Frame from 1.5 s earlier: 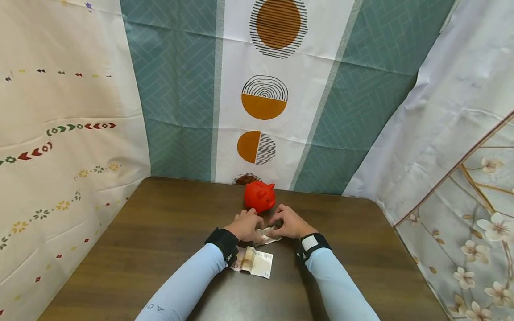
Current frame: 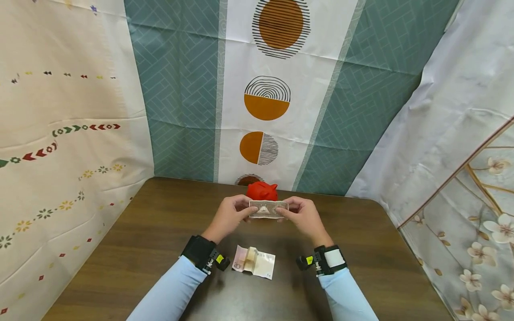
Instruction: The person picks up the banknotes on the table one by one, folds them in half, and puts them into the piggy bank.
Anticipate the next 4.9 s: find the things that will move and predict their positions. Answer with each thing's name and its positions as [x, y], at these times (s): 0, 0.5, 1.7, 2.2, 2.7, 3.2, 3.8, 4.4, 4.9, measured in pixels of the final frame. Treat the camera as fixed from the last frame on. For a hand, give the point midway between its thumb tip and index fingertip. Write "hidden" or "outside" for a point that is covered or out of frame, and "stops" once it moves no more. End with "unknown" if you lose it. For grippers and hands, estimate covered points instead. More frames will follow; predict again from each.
small brown banknote: [268, 210] [276, 212] [280, 220] [279, 217] stops
right hand: [276, 210] [293, 215] [303, 222] [302, 219] [300, 218] [300, 217] [300, 218] [301, 216] [305, 213]

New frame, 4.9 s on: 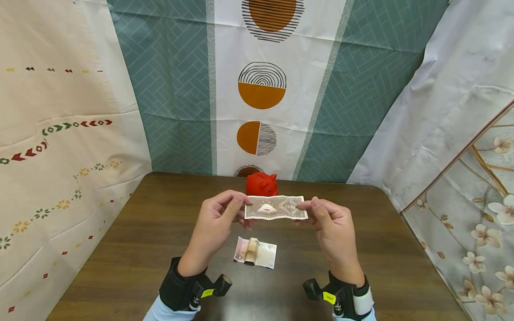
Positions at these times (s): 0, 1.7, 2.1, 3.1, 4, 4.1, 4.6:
small brown banknote: [275, 208] [262, 223] [264, 230] [273, 208] [270, 206] stops
left hand: [247, 204] [253, 210] [256, 213] [254, 201] [256, 210] [257, 213] [260, 212]
right hand: [302, 205] [280, 219] [272, 226] [287, 214] [281, 210] [279, 211] [275, 214]

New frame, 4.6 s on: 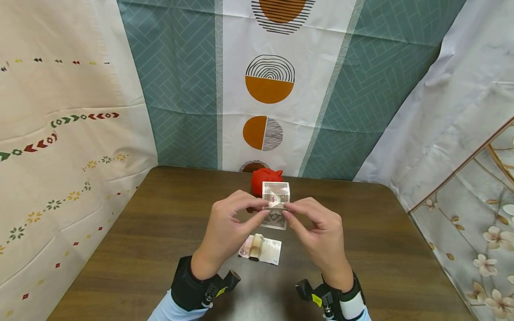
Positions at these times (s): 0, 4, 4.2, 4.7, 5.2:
small brown banknote: [275, 206] [276, 229] stops
left hand: [266, 210] [270, 219] [271, 220] stops

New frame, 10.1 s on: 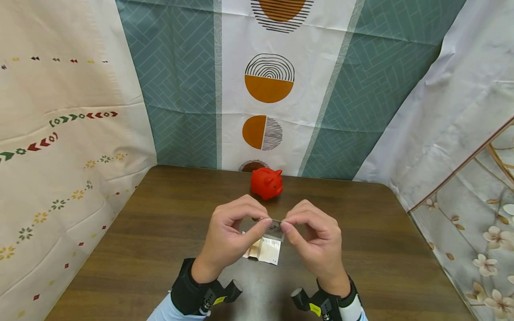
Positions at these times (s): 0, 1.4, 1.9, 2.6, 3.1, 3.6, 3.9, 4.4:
small brown banknote: [275, 229] [276, 231] [276, 232] [278, 209] [273, 216] [275, 220] [275, 225] [274, 225]
left hand: [268, 223] [270, 227] [272, 227] [276, 217] [266, 207] [269, 216] stops

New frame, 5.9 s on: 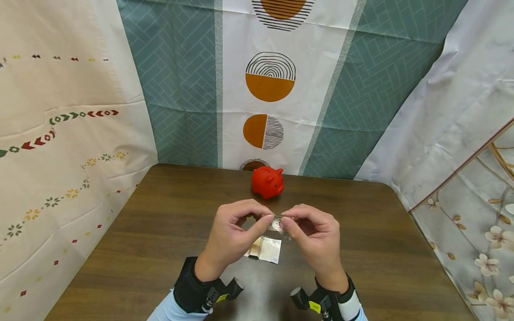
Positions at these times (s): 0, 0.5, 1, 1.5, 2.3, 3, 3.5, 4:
small brown banknote: [276, 226] [276, 227] [275, 226] [275, 226] [277, 226] [276, 227] [275, 229] [274, 212]
left hand: [270, 220] [271, 222] [269, 219] [266, 218] [267, 218] [270, 221] [271, 222] [262, 206]

